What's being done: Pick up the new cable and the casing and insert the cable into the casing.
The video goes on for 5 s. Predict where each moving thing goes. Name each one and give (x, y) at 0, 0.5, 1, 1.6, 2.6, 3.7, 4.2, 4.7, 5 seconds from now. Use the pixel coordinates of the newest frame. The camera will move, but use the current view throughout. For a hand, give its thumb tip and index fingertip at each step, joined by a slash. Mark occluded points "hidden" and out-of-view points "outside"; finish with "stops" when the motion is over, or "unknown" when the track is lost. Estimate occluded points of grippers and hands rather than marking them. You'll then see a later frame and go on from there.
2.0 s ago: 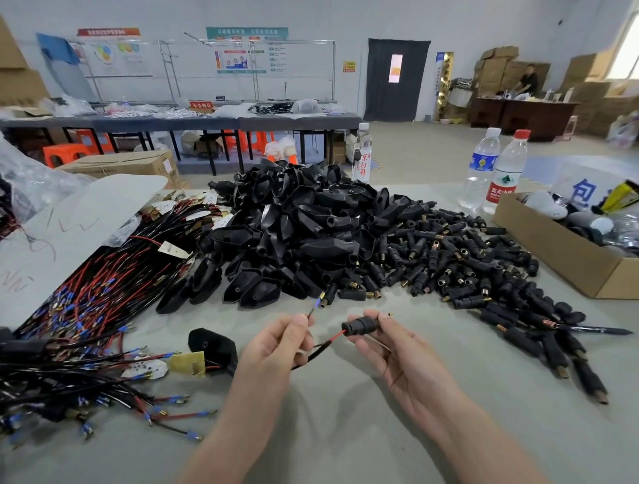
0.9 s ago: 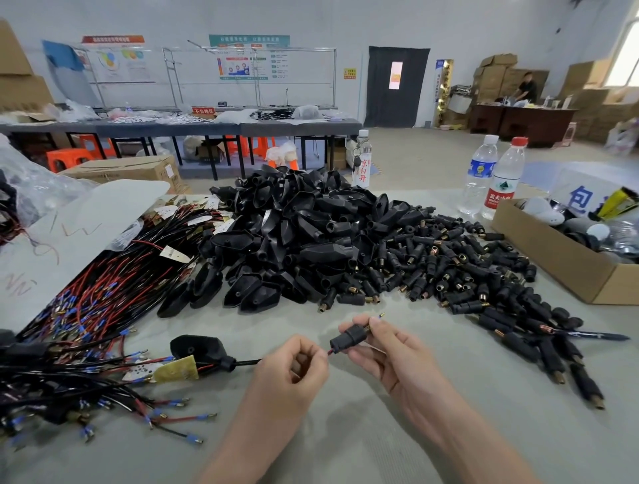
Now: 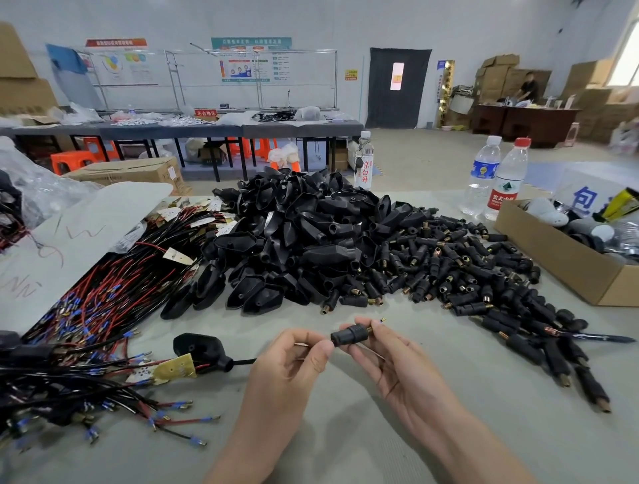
black cylindrical connector stem: (350, 335) (346, 337) (346, 338) (350, 339) (338, 345) (356, 336) (359, 336) (360, 332) (336, 341)
black plastic casing: (203, 350) (203, 350) (203, 350) (203, 350) (203, 350) (221, 360) (227, 364) (224, 371) (222, 374)
cable with yellow LED board: (252, 361) (252, 365) (246, 376) (300, 375) (307, 362) (328, 351) (328, 350) (329, 344) (383, 320)
left hand: (329, 349)/(328, 343) (332, 349)/(327, 350) (329, 351)/(326, 347) (329, 363)/(333, 352) (329, 358)/(331, 349) (325, 356)/(318, 346) (323, 355)/(317, 347) (315, 355)/(314, 354) (314, 354)/(313, 356)
right hand: (370, 323)/(348, 324) (367, 321)/(346, 324) (371, 318)/(346, 320) (377, 318)/(356, 318) (391, 307)/(369, 316) (374, 323)/(360, 319) (376, 322)/(361, 319) (388, 313)/(367, 311) (367, 326)/(358, 319)

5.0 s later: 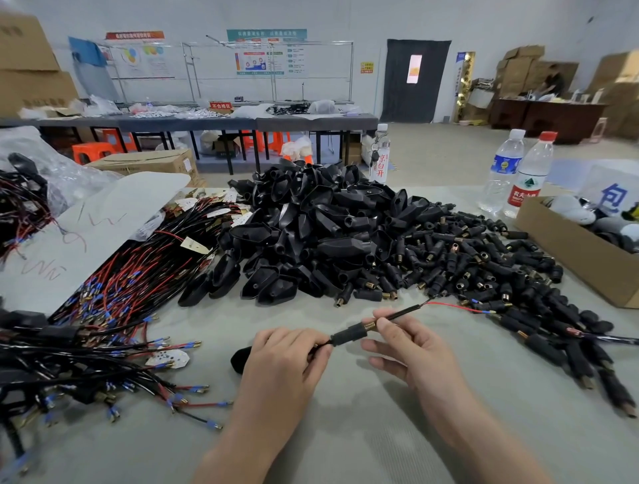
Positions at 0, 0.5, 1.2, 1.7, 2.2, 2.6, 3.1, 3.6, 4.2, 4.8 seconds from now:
black cylindrical connector stem: (350, 333) (341, 337) (360, 334) (357, 332) (360, 333) (363, 332) (353, 342) (336, 347) (337, 349) (361, 343)
black plastic casing: (243, 359) (275, 358) (318, 356) (314, 353) (314, 355) (315, 355) (319, 359) (315, 363) (317, 363) (324, 361)
cable with yellow LED board: (397, 314) (388, 317) (427, 313) (418, 316) (424, 318) (420, 313) (424, 320) (417, 321) (411, 320) (428, 318)
left hand: (328, 346)/(327, 348) (333, 346)/(331, 345) (344, 364)/(334, 332) (332, 344)/(335, 335) (334, 346)/(337, 337) (336, 346)/(343, 336) (343, 353)/(345, 338) (343, 355)/(339, 346) (344, 359)/(340, 351) (336, 359)/(335, 334)
right hand: (381, 320)/(372, 312) (404, 306)/(389, 309) (378, 327)/(370, 320) (375, 325)/(367, 315) (376, 324)/(366, 316) (380, 322)/(369, 315) (371, 324)/(353, 324) (373, 327)/(362, 326) (360, 335)/(353, 337) (387, 324)/(378, 330)

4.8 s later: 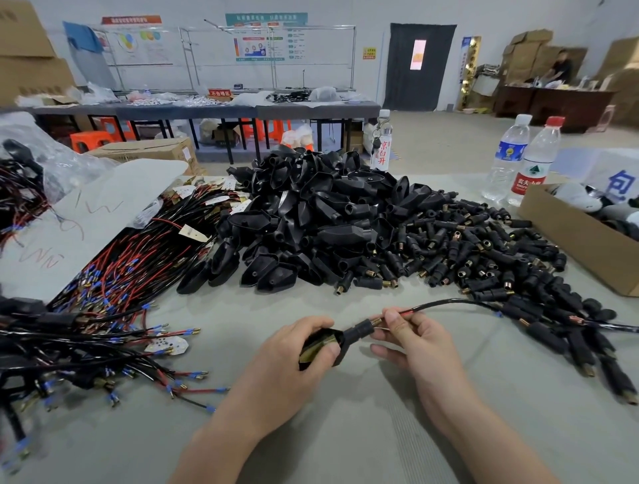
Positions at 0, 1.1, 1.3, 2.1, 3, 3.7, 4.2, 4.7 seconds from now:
black cylindrical connector stem: (360, 330) (359, 319) (351, 331) (49, 353) hidden hidden hidden hidden
black plastic casing: (323, 348) (322, 340) (315, 352) outside hidden hidden hidden hidden
cable with yellow LED board: (429, 305) (424, 299) (417, 307) (190, 345) hidden hidden hidden hidden
cable with yellow LED board: hidden hidden hidden hidden hidden (163, 255) (230, 271) (284, 281)
black plastic casing: hidden hidden hidden hidden hidden hidden (343, 249) (370, 281)
left hand: (335, 346)/(335, 322) (333, 345)/(339, 317) (331, 328)/(339, 331) (82, 341)/(119, 343) (143, 275)/(143, 267) (190, 244)/(187, 252) (244, 264)/(233, 274) (285, 274)/(293, 287)
right hand: (387, 312)/(378, 317) (381, 311)/(376, 303) (369, 326)/(370, 317) (97, 342)/(74, 362) (310, 311)/(305, 297) (355, 267)/(355, 247) (336, 278)/(346, 269) (380, 285)/(365, 291)

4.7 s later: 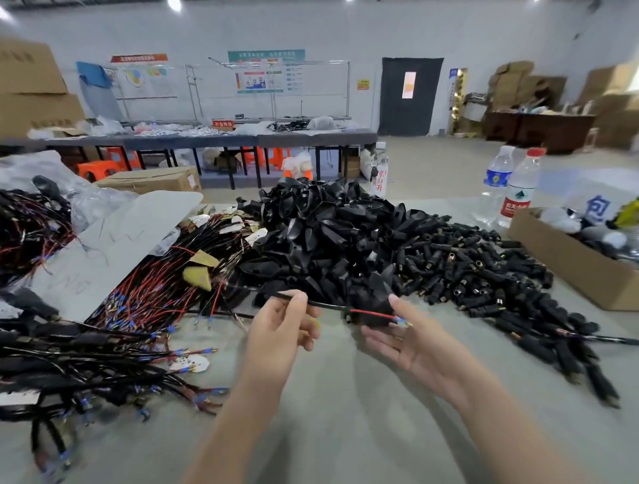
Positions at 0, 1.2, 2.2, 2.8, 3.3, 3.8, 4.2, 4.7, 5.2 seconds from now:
cable with yellow LED board: (300, 301) (287, 312) (285, 313) (287, 311) (281, 315) (289, 316) (291, 315) (289, 319) (366, 291)
black plastic casing: (374, 299) (398, 308) (364, 318) (362, 324) (339, 326) (338, 324) (345, 316) (334, 317) (307, 307)
left hand: (300, 294)/(308, 306) (296, 305)/(304, 315) (295, 309)/(304, 317) (303, 310)/(311, 313) (308, 312)/(311, 314) (313, 315)/(322, 311) (320, 320)/(325, 299) (337, 328)/(333, 302) (310, 313)/(308, 301)
right hand: (383, 303)/(370, 309) (386, 332)/(386, 299) (390, 318)/(375, 310) (385, 321)/(370, 322) (378, 328)/(365, 320) (389, 313)/(373, 309) (384, 313)/(369, 308) (384, 313)/(371, 311) (447, 293)/(437, 289)

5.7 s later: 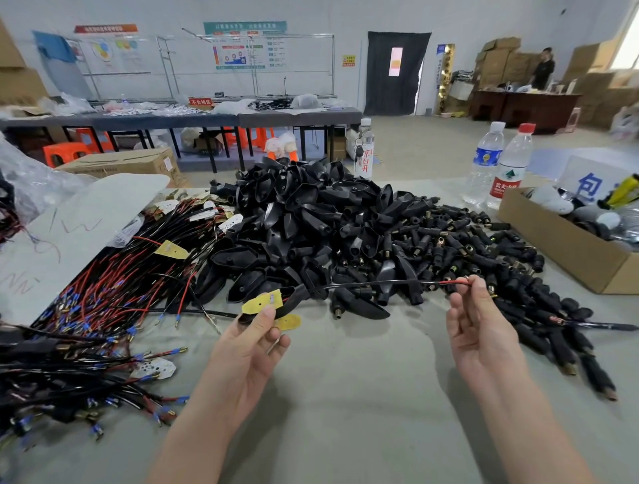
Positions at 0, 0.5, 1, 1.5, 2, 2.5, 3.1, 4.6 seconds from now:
cable with yellow LED board: (369, 283) (375, 299) (325, 328) (262, 356) (254, 361) (248, 363) (242, 359) (243, 371)
black plastic casing: (274, 306) (268, 308) (210, 326) (173, 337) stops
black cylindrical connector stem: (337, 304) (337, 304) (337, 304) (337, 304) (339, 306) (379, 325) (380, 317) (341, 347)
left hand: (274, 309)/(280, 300) (274, 315)/(260, 293) (290, 318)/(288, 296) (333, 337)/(336, 347) (327, 329)/(326, 351) (324, 324)/(317, 359) (311, 315)/(303, 358) (317, 320)/(308, 356)
right hand: (471, 279)/(459, 277) (478, 291)/(472, 292) (394, 297)/(380, 293) (382, 297)/(357, 301) (332, 312)/(341, 288) (391, 319)/(373, 320) (394, 311)/(370, 311) (360, 345)/(358, 343)

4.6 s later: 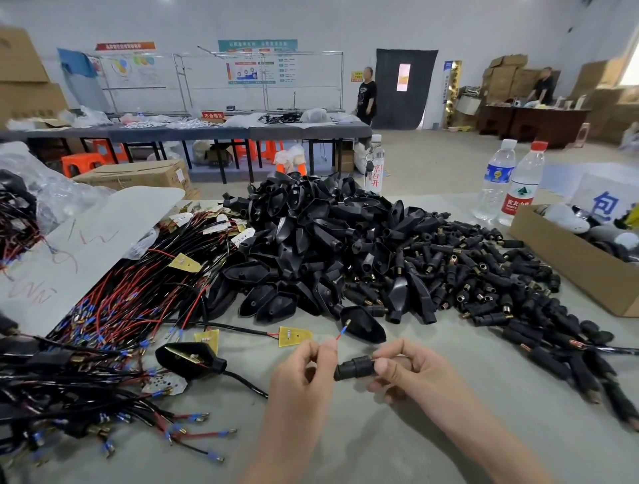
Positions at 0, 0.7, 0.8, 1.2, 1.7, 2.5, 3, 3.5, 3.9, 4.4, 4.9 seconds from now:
cable with yellow LED board: (257, 390) (258, 377) (265, 377) (259, 377) (325, 352) (264, 393) (258, 397) (250, 399) (253, 403) (314, 374) (333, 365)
black cylindrical connector stem: (355, 368) (372, 353) (380, 348) (391, 342) (391, 340) (358, 379) (358, 357) (354, 357) (352, 369) (347, 364) (376, 344)
left hand: (331, 339)/(322, 377) (322, 338)/(331, 352) (340, 355)/(342, 359) (340, 357)/(342, 362) (316, 349)/(316, 354) (345, 365)/(360, 376) (334, 358)/(354, 350) (338, 356)/(349, 342) (326, 348)/(345, 357) (310, 330)/(328, 332) (335, 350)/(330, 367)
right hand: (374, 366)/(372, 363) (395, 340)/(388, 349) (402, 336)/(394, 348) (416, 328)/(407, 341) (418, 327)/(409, 340) (386, 341)/(378, 354) (405, 326)/(388, 341) (381, 350)/(377, 325) (378, 353)/(376, 329) (371, 356)/(367, 342) (394, 348)/(393, 335)

